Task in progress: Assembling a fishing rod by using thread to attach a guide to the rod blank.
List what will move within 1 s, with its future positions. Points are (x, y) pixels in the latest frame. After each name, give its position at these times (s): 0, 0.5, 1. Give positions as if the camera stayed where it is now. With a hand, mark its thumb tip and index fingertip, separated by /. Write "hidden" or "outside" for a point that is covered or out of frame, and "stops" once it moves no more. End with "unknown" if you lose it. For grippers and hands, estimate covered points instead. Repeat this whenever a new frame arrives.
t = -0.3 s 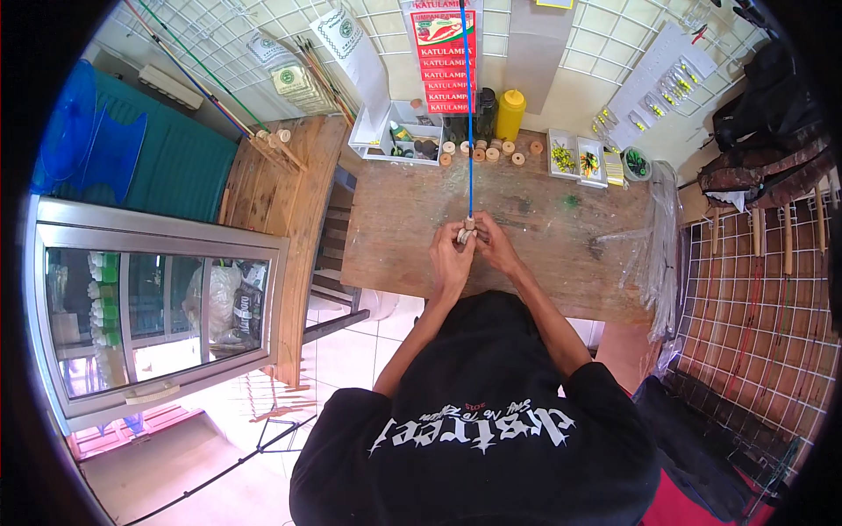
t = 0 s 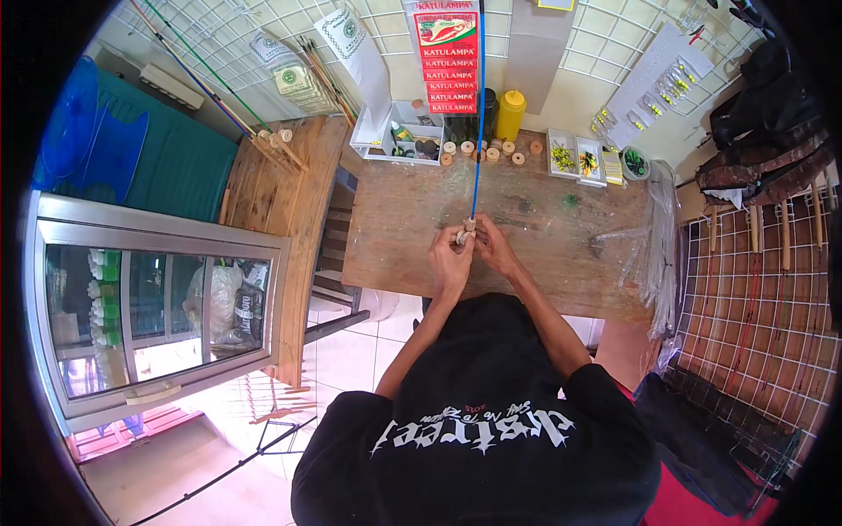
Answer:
left hand: (473, 234)/(464, 229) (472, 230)/(462, 221) (468, 230)/(457, 214)

